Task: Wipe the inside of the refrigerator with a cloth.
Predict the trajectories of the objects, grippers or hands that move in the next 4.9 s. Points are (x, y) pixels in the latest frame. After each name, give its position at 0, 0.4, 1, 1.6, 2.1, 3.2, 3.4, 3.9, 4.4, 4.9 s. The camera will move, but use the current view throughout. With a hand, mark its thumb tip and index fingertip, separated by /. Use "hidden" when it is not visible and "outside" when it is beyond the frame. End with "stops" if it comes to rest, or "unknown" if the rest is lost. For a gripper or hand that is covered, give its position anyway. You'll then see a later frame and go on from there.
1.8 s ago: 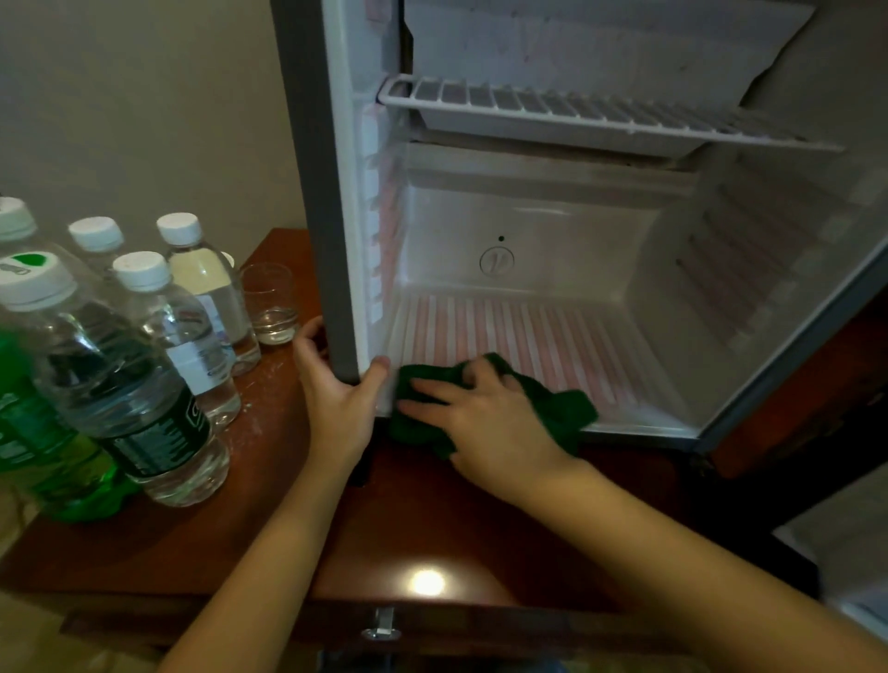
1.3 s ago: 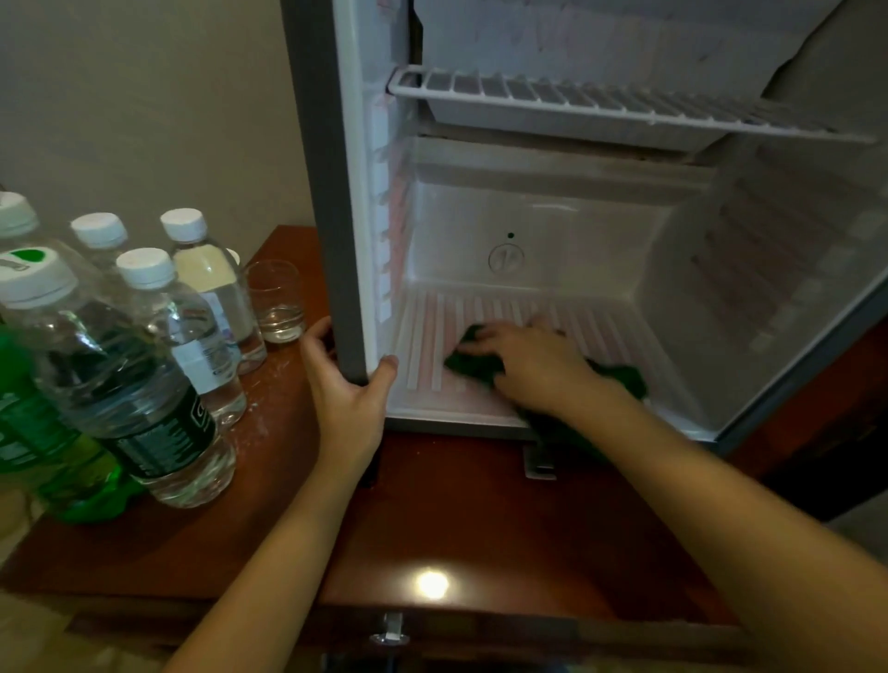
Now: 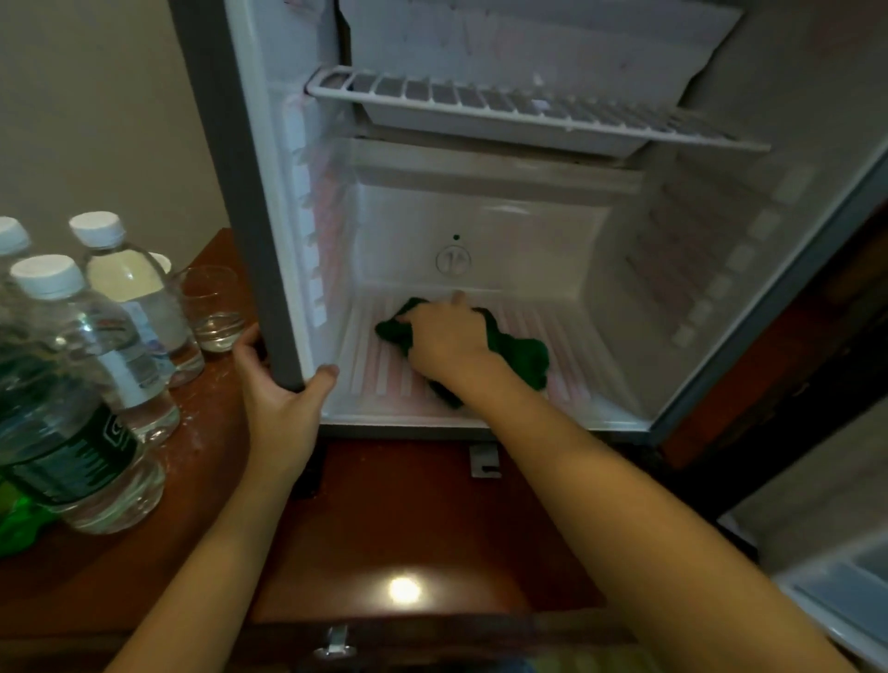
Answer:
green cleaning cloth: (479, 350) (550, 346) (558, 348) (560, 349) (609, 450) (615, 553) (608, 424) (467, 394) (448, 364) (598, 407)
right hand: (419, 350)/(409, 326) (503, 321)/(505, 308) (518, 330)/(514, 315) (542, 315)/(550, 314) (604, 379)/(583, 324) (603, 490)/(568, 422) (610, 389)/(606, 319) (394, 397)/(388, 375) (373, 361)/(369, 352) (562, 360)/(568, 369)

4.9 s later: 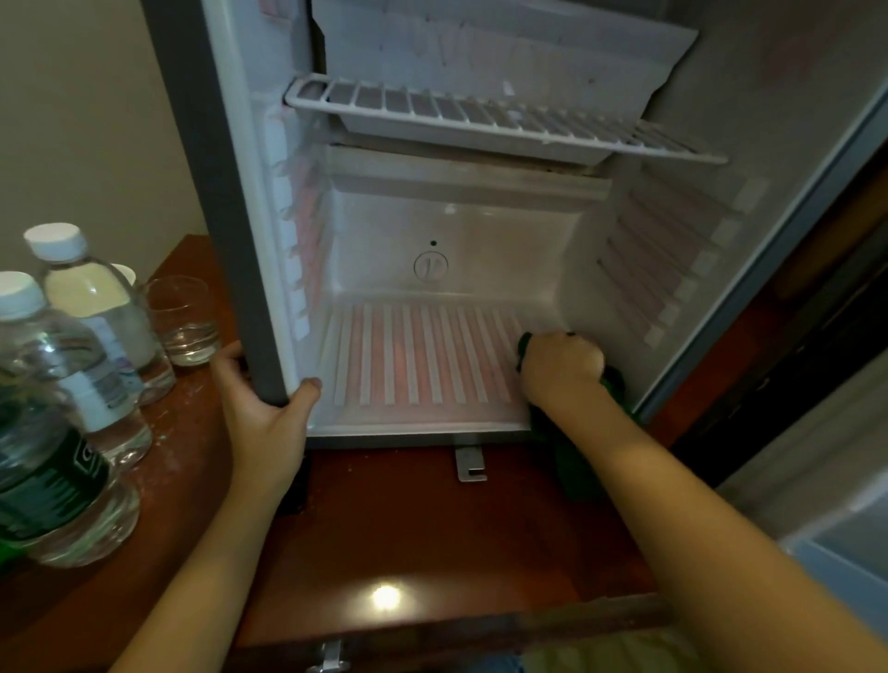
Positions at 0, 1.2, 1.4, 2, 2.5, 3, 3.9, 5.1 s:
green cleaning cloth: (576, 405) (624, 390) (568, 330) (495, 342) (425, 348) (404, 268) (513, 318) (361, 304)
left hand: (321, 374)/(259, 338) (317, 375)/(260, 336) (318, 374)/(260, 337) (321, 376)/(266, 339) (326, 373)/(257, 328) (323, 373)/(264, 326) (325, 373)/(267, 329) (323, 374)/(231, 333)
right hand: (540, 361)/(546, 369) (656, 341)/(656, 292) (580, 306)/(574, 241) (453, 301)/(459, 309) (384, 308)/(366, 273) (384, 298)/(357, 258) (486, 297)/(490, 302) (354, 311)/(335, 254)

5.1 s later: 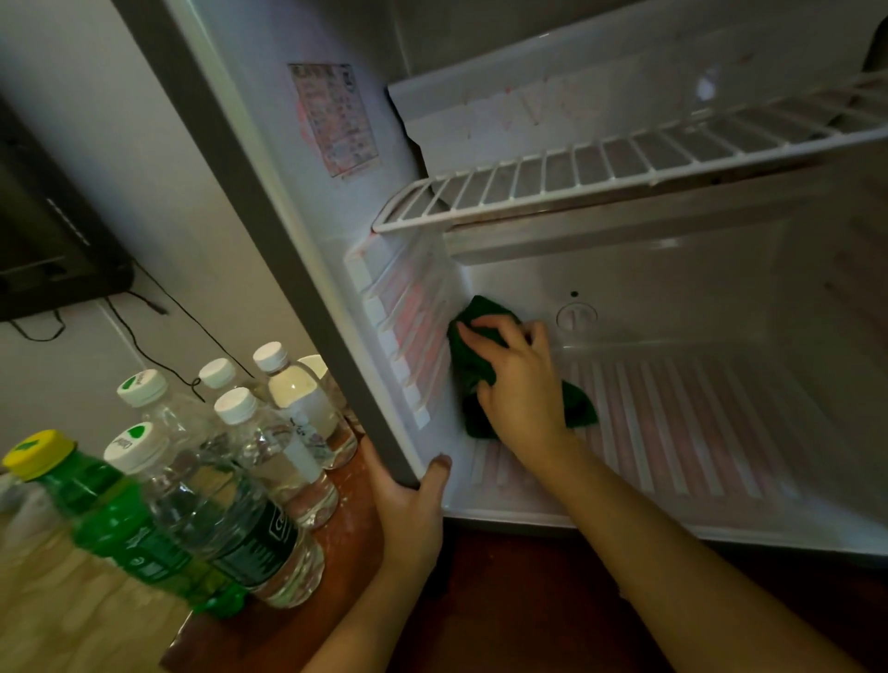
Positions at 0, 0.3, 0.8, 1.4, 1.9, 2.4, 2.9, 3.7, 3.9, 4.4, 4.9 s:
green cleaning cloth: (493, 375) (487, 410) (485, 382) (477, 408) (469, 402) (522, 394) (454, 403) (472, 358) (473, 350) (459, 385) (491, 368)
right hand: (487, 382)/(461, 329) (490, 407)/(463, 346) (500, 380)/(467, 321) (492, 399)/(448, 356) (473, 389)/(446, 354) (523, 345)/(512, 302) (451, 384)/(440, 329) (474, 347)/(441, 320) (474, 335)/(443, 315) (459, 383)/(427, 355) (487, 306)/(490, 271)

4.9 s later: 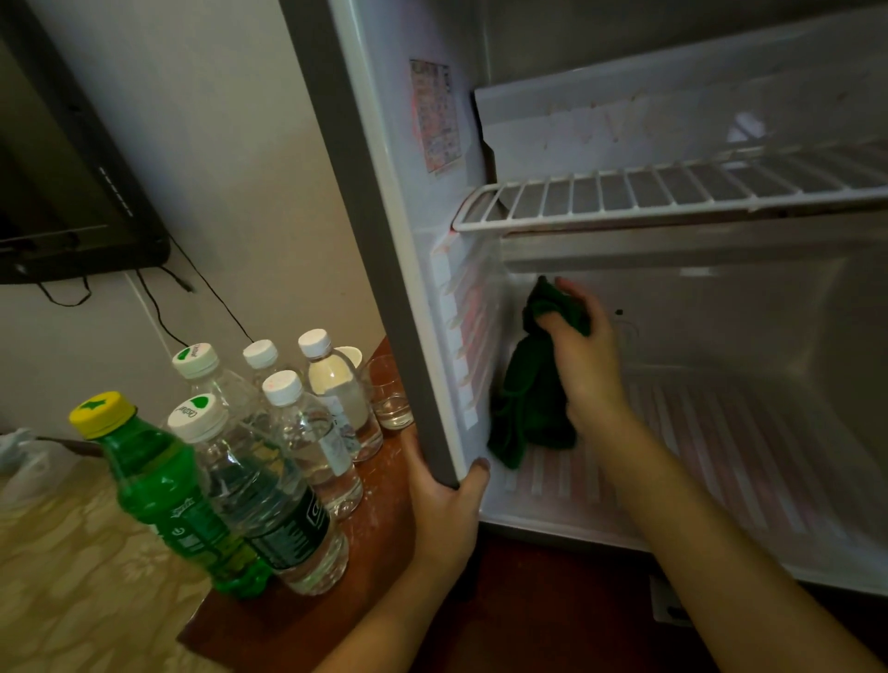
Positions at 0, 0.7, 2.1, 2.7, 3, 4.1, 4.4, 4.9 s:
green cleaning cloth: (534, 377) (513, 402) (502, 419) (529, 427) (531, 440) (501, 364) (521, 430) (478, 376)
left hand: (492, 456)/(426, 403) (499, 454)/(433, 401) (491, 459)/(443, 410) (492, 459)/(430, 402) (493, 459)/(434, 408) (495, 461)/(432, 408) (501, 457)/(430, 399) (503, 438)/(432, 400)
right hand: (536, 315)/(543, 281) (504, 397)/(492, 352) (502, 397)/(474, 371) (524, 383)/(508, 338) (542, 386)/(541, 354) (503, 340)/(498, 288) (518, 393)/(501, 339) (475, 370)/(477, 305)

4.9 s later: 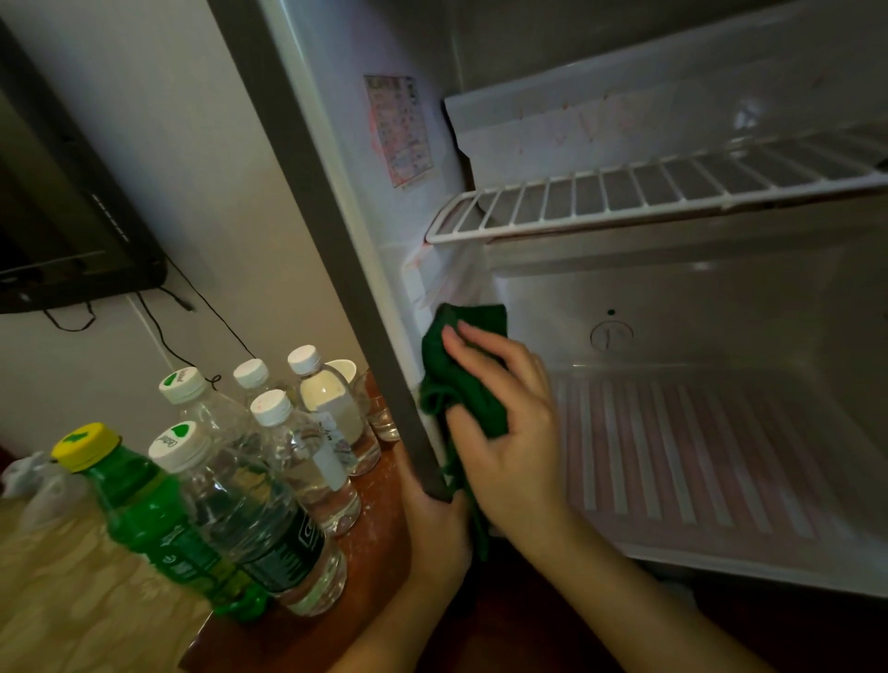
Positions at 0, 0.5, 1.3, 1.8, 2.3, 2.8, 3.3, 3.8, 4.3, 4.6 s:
green cleaning cloth: (463, 389) (481, 360) (664, 505) (528, 471) (558, 544) (510, 415) (512, 417) (496, 441) (498, 488) (498, 458)
left hand: (495, 450)/(425, 412) (486, 464)/(408, 417) (491, 495)/(397, 439) (531, 454)/(528, 427) (461, 422)/(501, 433) (439, 431)/(392, 387) (437, 432)/(395, 387) (442, 425)/(404, 392) (436, 432)/(407, 398) (434, 430)/(408, 398)
right hand: (461, 383)/(459, 316) (481, 332)/(480, 271) (682, 414)/(647, 429) (622, 496)/(628, 411) (551, 487)/(575, 389) (509, 354)/(498, 318) (486, 372)/(487, 340) (474, 394)/(463, 379) (486, 422)/(471, 405) (475, 395)/(466, 373)

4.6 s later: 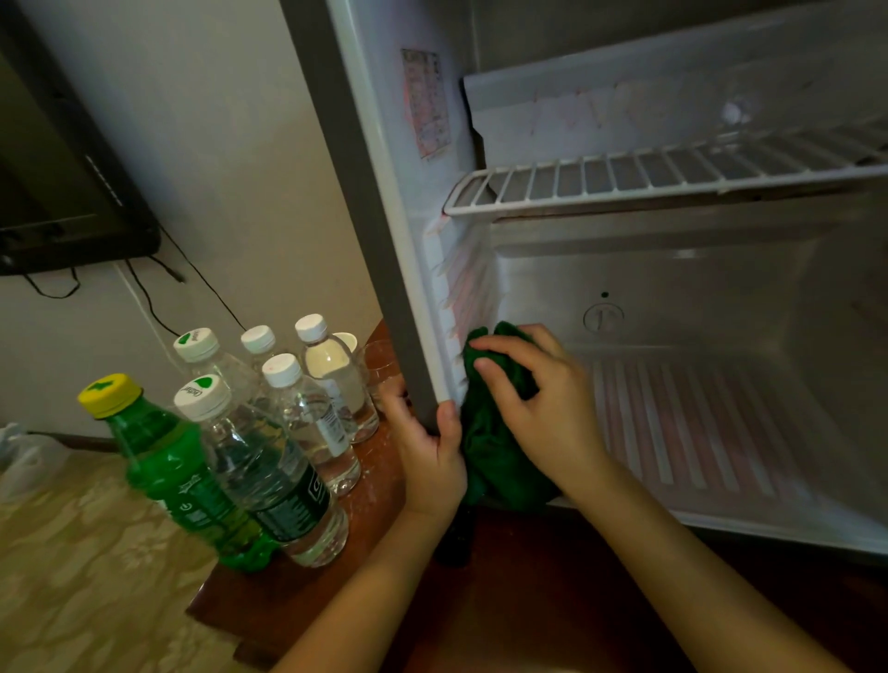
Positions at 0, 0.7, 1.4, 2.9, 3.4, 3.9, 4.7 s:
green cleaning cloth: (499, 419) (491, 377) (514, 350) (509, 327) (495, 394) (505, 398) (518, 401)
left hand: (442, 391)/(416, 363) (445, 392)/(404, 360) (442, 391)/(399, 357) (440, 396)/(400, 365) (443, 389)/(411, 357) (447, 386)/(423, 355) (443, 389)/(411, 365)
right hand: (481, 360)/(472, 342) (477, 315)/(478, 292) (489, 293)/(490, 275) (484, 261)/(480, 244) (470, 339)/(463, 318) (459, 325)/(492, 288) (484, 334)/(520, 312)

